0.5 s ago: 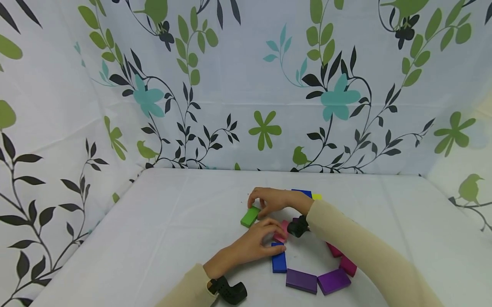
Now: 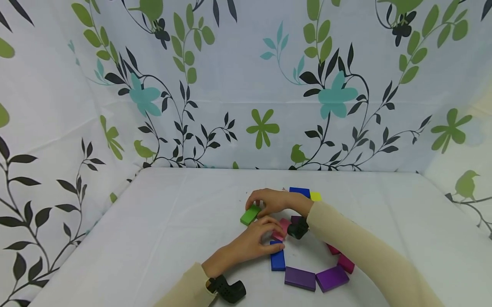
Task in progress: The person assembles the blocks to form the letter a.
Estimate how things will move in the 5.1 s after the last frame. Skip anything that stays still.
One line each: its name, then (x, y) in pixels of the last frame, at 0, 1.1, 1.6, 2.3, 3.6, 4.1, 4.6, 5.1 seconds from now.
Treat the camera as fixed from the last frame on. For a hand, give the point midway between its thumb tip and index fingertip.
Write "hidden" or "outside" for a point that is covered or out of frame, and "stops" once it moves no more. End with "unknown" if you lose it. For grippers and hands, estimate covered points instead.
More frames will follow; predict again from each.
green rectangular block: (250, 215) (264, 209) (274, 209) (290, 209) (324, 218) (336, 226) (346, 237) (357, 246)
right hand: (249, 213) (263, 210) (273, 211) (288, 211) (322, 222) (334, 229) (344, 241) (355, 249)

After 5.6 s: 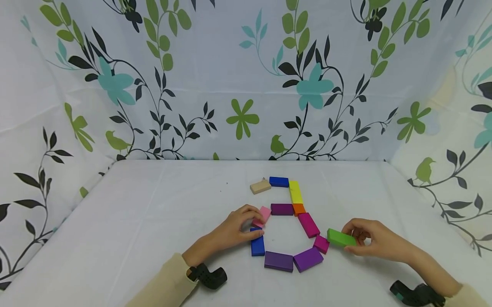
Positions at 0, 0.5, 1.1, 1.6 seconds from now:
green rectangular block: (341, 239) (345, 247) (343, 252) (342, 255)
right hand: (339, 242) (343, 249) (339, 253) (338, 255)

